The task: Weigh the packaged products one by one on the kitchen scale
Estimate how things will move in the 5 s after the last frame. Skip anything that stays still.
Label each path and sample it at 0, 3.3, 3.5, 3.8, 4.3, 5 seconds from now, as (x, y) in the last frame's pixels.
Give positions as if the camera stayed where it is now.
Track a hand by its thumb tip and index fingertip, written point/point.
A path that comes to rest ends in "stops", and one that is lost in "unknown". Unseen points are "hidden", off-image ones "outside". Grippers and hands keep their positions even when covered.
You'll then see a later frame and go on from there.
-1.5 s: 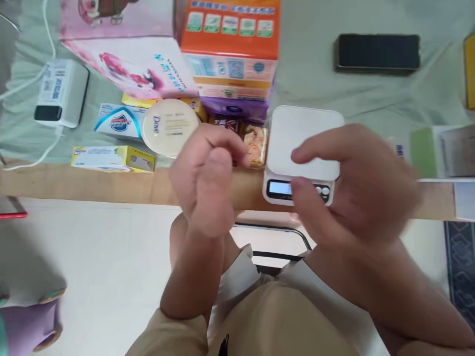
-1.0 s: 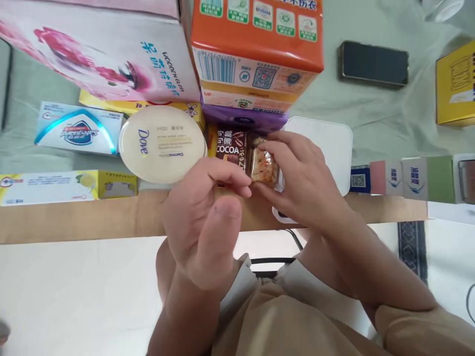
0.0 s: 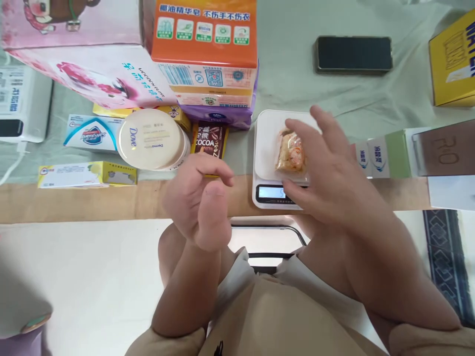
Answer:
brown cocoa biscuit packet: (209, 142) (209, 142) (209, 142) (209, 142) (210, 156) (292, 154)
left hand: (215, 183)/(244, 184) (357, 272)/(314, 229) (300, 210)/(288, 205) (221, 179)/(206, 164) (225, 189)/(219, 178) (276, 206)/(267, 189)
right hand: (290, 175)/(287, 125) (390, 271)/(348, 253) (388, 241)/(351, 233) (252, 190)/(243, 184) (228, 189)/(208, 175) (307, 195)/(306, 156)

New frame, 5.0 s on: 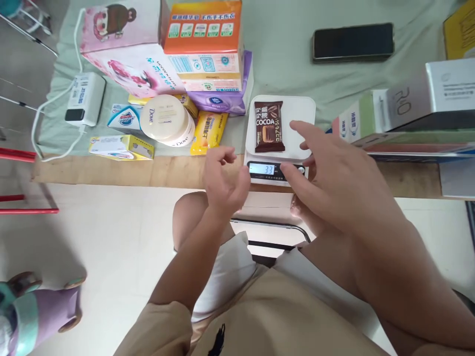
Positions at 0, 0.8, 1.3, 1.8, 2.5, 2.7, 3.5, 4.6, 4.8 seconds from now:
brown cocoa biscuit packet: (269, 126) (267, 122) (278, 113) (383, 184) (355, 169) (354, 169) (365, 170) stops
yellow soap packet: (209, 133) (209, 133) (209, 133) (209, 133) (209, 133) (209, 133) (209, 133) (260, 138) (287, 130)
white digital kitchen scale: (280, 138) (280, 138) (280, 138) (280, 138) (277, 138) (278, 137) (290, 146) stops
left hand: (247, 165)/(240, 150) (255, 126)/(251, 126) (263, 136)/(258, 144) (279, 140)/(266, 151) (273, 122)/(254, 94) (273, 131)/(260, 100) (240, 106)/(240, 117) (150, 122)/(200, 140) (201, 113)/(234, 138)
right hand: (282, 163)/(283, 129) (275, 131)/(266, 136) (297, 127)/(280, 109) (389, 190)/(404, 177) (374, 184)/(391, 171) (364, 187)/(387, 170) (391, 205)/(429, 192) (260, 148)/(251, 139) (290, 134)/(285, 126)

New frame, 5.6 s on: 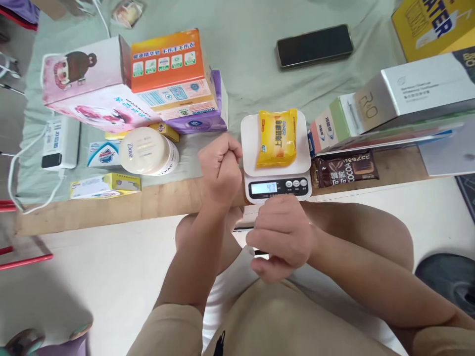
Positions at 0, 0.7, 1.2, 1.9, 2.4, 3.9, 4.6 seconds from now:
yellow soap packet: (276, 137) (280, 137) (273, 142) (398, 251) (416, 169) (393, 167) (393, 167)
left hand: (232, 146)/(238, 164) (291, 171)/(295, 141) (264, 158)/(272, 140) (363, 248)/(409, 263) (378, 242)/(388, 229) (254, 137)/(245, 135) (255, 105)/(256, 121)
right hand: (251, 263)/(260, 246) (278, 256)/(270, 239) (345, 253)/(331, 247) (375, 242)/(377, 236) (414, 186)/(433, 169) (324, 218)/(324, 212) (297, 211)/(295, 208)

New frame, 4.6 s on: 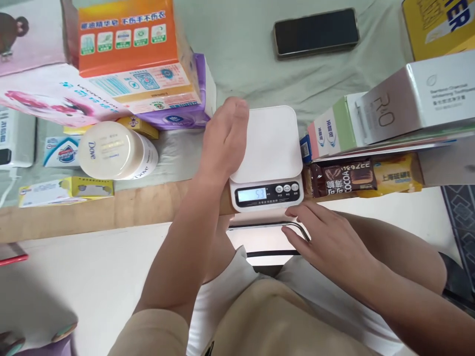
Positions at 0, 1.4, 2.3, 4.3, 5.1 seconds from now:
orange soap multipack: (136, 54) (136, 54) (142, 59) (248, 128) (248, 128)
white digital kitchen scale: (266, 158) (254, 168) stops
left hand: (246, 103)/(249, 120) (193, 141)/(217, 133) (70, 108)/(50, 68) (168, 147)/(189, 143) (149, 128)/(189, 149)
right hand: (290, 223)/(288, 219) (248, 232)/(255, 239) (190, 134)/(161, 58) (277, 224)/(312, 151) (285, 216)/(312, 158)

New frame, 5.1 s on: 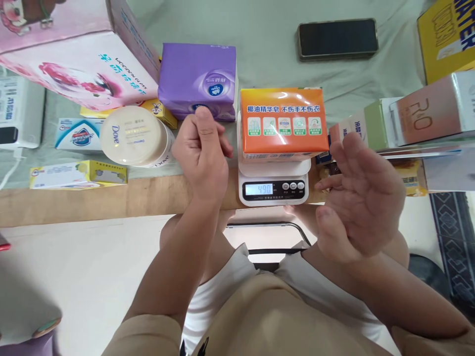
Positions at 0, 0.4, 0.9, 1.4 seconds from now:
orange soap multipack: (283, 125) (283, 125) (283, 125) (293, 117)
left hand: (196, 111)/(218, 137) (210, 120)/(218, 136) (244, 149)/(250, 128) (290, 159)/(311, 97)
right hand: (314, 208)/(367, 148) (313, 206)/(362, 156) (317, 186)/(336, 161) (331, 188)/(346, 178)

